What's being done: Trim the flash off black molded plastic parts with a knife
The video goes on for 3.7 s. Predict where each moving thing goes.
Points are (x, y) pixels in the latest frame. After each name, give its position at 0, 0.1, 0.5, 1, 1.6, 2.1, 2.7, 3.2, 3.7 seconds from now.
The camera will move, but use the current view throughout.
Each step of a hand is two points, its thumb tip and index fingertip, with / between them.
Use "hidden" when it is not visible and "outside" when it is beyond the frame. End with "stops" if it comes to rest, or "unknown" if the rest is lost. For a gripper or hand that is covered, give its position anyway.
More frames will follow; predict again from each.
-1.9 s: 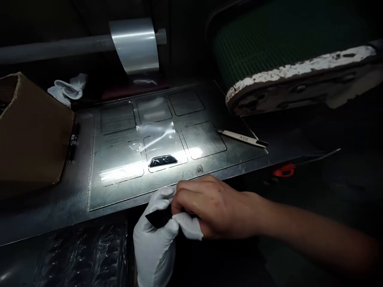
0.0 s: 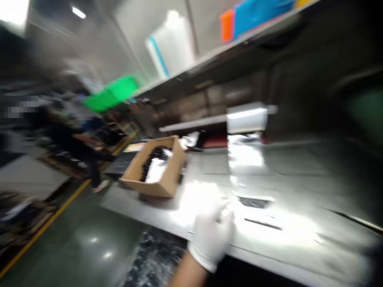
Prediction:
white utility knife marked A06: (359, 222) (314, 211) (258, 205) (342, 229) (382, 233) stops
black trapezoid plastic part: (262, 222) (262, 222) (262, 222) (262, 222) (266, 235) (217, 278) outside outside hidden
left hand: (227, 215)/(235, 206) (228, 207)/(233, 199) (238, 208)/(238, 200) (244, 211)/(242, 203) (263, 228)/(271, 231) (225, 276)/(223, 277) outside outside (203, 258)/(205, 246)

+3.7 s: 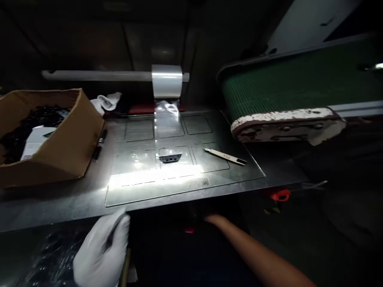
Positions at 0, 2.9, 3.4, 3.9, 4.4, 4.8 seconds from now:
black trapezoid plastic part: hidden outside outside (273, 142) (175, 231) (189, 230)
right hand: (193, 211)/(193, 207) (352, 187)/(330, 179) outside (288, 129)/(286, 131) (186, 220)/(193, 221) (197, 222)/(200, 222)

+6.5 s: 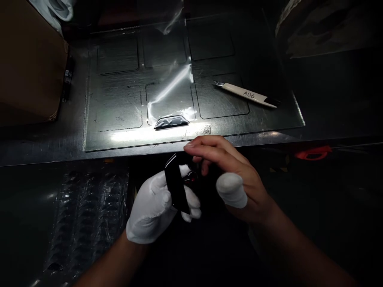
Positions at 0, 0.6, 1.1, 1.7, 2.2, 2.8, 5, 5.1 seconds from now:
white utility knife marked A06: (247, 94) (247, 94) (247, 94) (247, 94) (247, 94) (247, 94) (243, 94) (236, 95)
black trapezoid plastic part: (177, 185) (177, 181) (178, 185) (177, 181) (180, 186) (171, 192) hidden hidden
left hand: (167, 191)/(190, 169) (165, 163)/(181, 159) (169, 151)/(176, 155) (165, 172)/(173, 170) (171, 189)/(185, 183) (164, 189)/(184, 171) unknown
right hand: (221, 175)/(189, 155) (195, 186)/(200, 191) (193, 192)/(200, 198) (193, 184)/(197, 189) (192, 174)/(188, 173) (189, 187)/(186, 185) (259, 116)/(245, 93) (266, 107)/(251, 82)

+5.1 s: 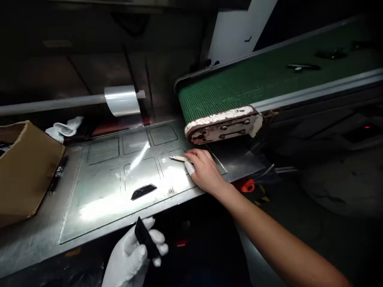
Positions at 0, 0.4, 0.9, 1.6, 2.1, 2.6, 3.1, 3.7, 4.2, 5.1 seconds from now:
white utility knife marked A06: (184, 159) (177, 190) (165, 228) (165, 231) (165, 228) (166, 232) (167, 208) (166, 208) (166, 208) (160, 228)
black trapezoid plastic part: hidden (140, 235) (145, 238) (145, 239) (144, 235) (144, 230) (150, 233) (151, 238) (150, 242) (129, 235)
right hand: (197, 169)/(184, 157) (180, 193)/(167, 183) (162, 258)/(154, 237) (167, 267)/(156, 230) (162, 256)/(159, 224) (154, 263)/(167, 235) (174, 211)/(156, 205) (172, 207)/(156, 205) (175, 204)/(175, 212) (167, 229)/(159, 230)

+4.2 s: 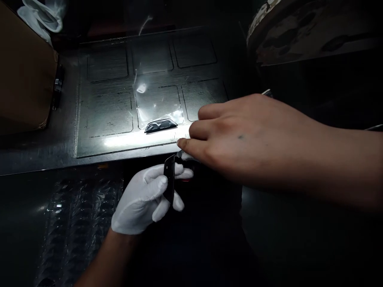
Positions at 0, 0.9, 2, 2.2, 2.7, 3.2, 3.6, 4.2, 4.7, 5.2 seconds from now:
white utility knife marked A06: (190, 150) (180, 167) (179, 167) (179, 171) (243, 98) (258, 103) stops
black trapezoid plastic part: (169, 179) (147, 165) (140, 166) (143, 169) (143, 173) (174, 173) (184, 173) (190, 168) (192, 171) (195, 176)
red air blow gun: (295, 148) (295, 148) (295, 148) (295, 148) (295, 148) (295, 148) outside (237, 185) (262, 189) (295, 150)
left hand: (168, 174)/(184, 169) (145, 168)/(153, 155) (141, 169)/(142, 154) (150, 172)/(145, 157) (144, 175)/(144, 160) unknown
right hand: (207, 146)/(203, 155) (191, 171)/(180, 169) (199, 169)/(184, 170) (198, 171)/(186, 176) (254, 100)/(246, 84) (275, 144)/(269, 141) (372, 187)/(335, 173) (232, 190)/(236, 192) (259, 196)/(255, 190) (276, 146)/(273, 151)

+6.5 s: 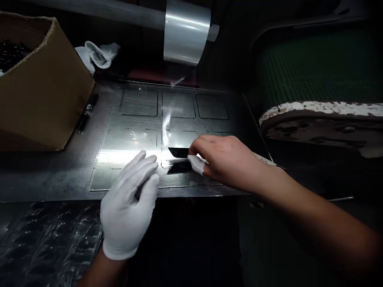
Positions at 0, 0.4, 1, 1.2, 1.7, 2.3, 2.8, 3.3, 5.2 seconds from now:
white utility knife marked A06: (265, 161) (263, 161) (260, 160) (238, 151) (191, 158) (239, 147) (244, 151) (244, 151) hidden
black trapezoid plastic part: (180, 168) (180, 168) (180, 168) (180, 168) (180, 168) (189, 168) (170, 194) (146, 224) outside
left hand: (159, 182)/(158, 165) (154, 177)/(157, 158) (158, 174)/(158, 155) (167, 164)/(166, 146) (169, 161)/(169, 162) (188, 172)/(195, 168) (180, 186)/(187, 188) (127, 223)/(123, 202) outside
right hand: (205, 160)/(196, 157) (193, 156)/(192, 155) (267, 167)/(259, 159) (243, 161)/(235, 151) (215, 160)/(192, 156) (261, 167)/(248, 147) (269, 183)/(262, 174) (152, 261)/(160, 250) (176, 208)/(174, 203)

